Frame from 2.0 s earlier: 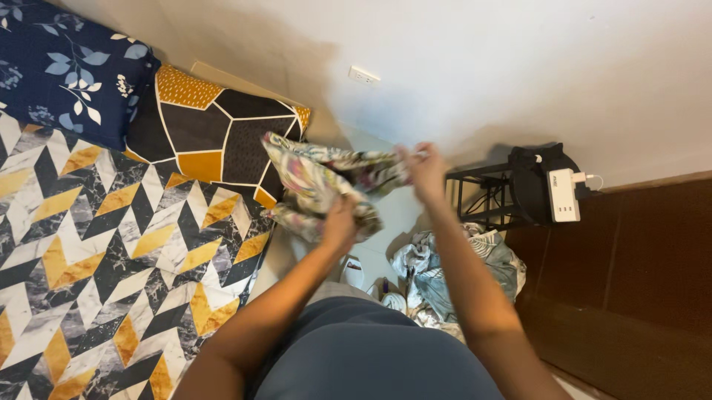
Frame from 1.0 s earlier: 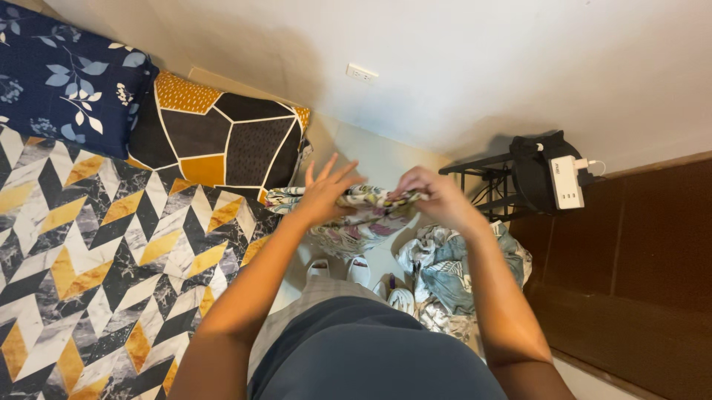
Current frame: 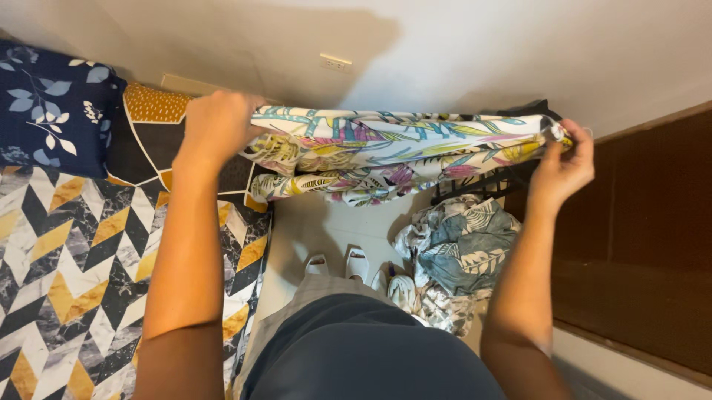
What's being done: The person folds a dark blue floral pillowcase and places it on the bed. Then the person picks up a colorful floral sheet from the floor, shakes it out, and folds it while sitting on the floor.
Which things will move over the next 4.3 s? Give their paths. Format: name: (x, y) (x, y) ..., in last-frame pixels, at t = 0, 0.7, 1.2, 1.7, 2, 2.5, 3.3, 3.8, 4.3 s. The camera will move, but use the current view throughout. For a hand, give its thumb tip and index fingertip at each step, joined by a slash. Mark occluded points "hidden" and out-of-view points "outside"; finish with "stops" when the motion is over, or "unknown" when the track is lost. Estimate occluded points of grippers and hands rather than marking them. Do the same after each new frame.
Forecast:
colorful tropical floral sheet: (384, 150) (372, 135) (378, 68) (348, 157) (343, 175) (350, 196) (346, 198) (346, 195) (350, 177)
left hand: (270, 130)/(266, 111) (262, 75)/(268, 75) (259, 19)/(273, 3) (278, 222)/(281, 210) (279, 225)/(284, 222) (294, 179)/(291, 176) (300, 221)/(278, 216) (294, 216)/(295, 213) (292, 164)/(296, 167)
right hand: (553, 129)/(563, 121) (509, 105)/(514, 97) (529, 55)/(535, 43) (455, 198)/(452, 191) (423, 220)/(420, 213) (409, 189)/(410, 188) (375, 236)/(400, 229) (383, 240)/(384, 241) (409, 189)/(410, 183)

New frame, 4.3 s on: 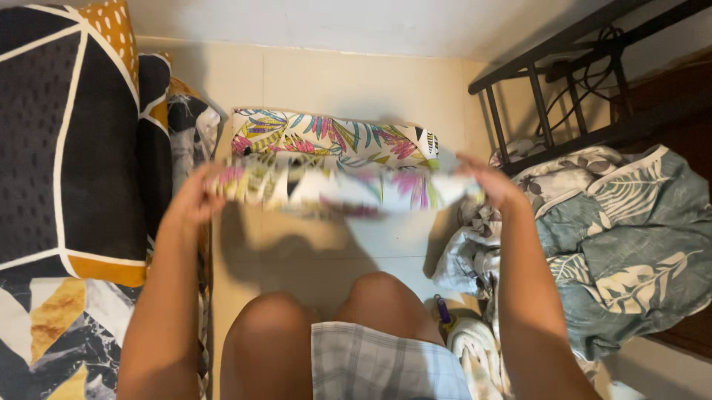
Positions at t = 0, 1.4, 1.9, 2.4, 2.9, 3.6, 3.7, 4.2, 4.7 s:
colorful tropical floral sheet: (337, 167) (324, 123) (316, 140) (308, 132) (308, 125) (411, 109) (422, 145) (426, 155) (393, 170)
left hand: (215, 163)/(226, 167) (205, 87)/(207, 89) (233, 167)/(202, 161) (235, 136)/(204, 138) (239, 133)/(224, 137) (474, 152)/(456, 127) (487, 187)/(472, 167) (386, 164)/(389, 166) (369, 224)/(375, 188)
right hand: (460, 171)/(457, 158) (464, 84)/(460, 84) (411, 177)/(428, 158) (345, 168)/(360, 135) (365, 193)/(368, 160) (462, 145)/(433, 139) (485, 161)/(463, 153) (426, 182)/(449, 154) (379, 219)/(382, 183)

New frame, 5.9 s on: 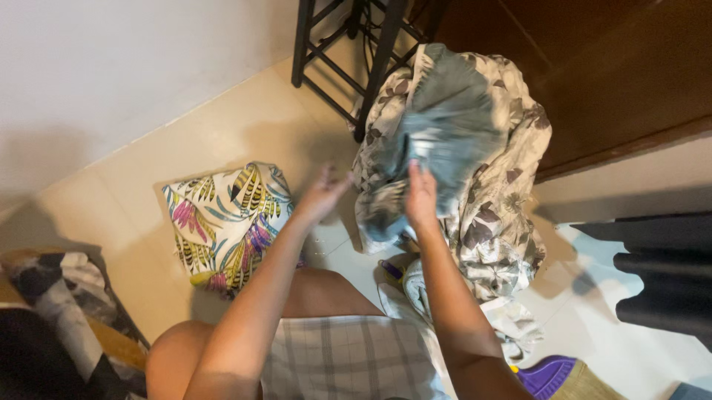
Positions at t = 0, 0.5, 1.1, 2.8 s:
teal leaf-print cloth: (439, 139) (279, 178) (125, 239) (44, 131)
left hand: (348, 179)/(330, 166) (209, 176)/(207, 175) (218, 195)/(211, 185) outside
right hand: (415, 167)/(416, 162) (355, 106)/(330, 105) (214, 201)/(190, 151) outside

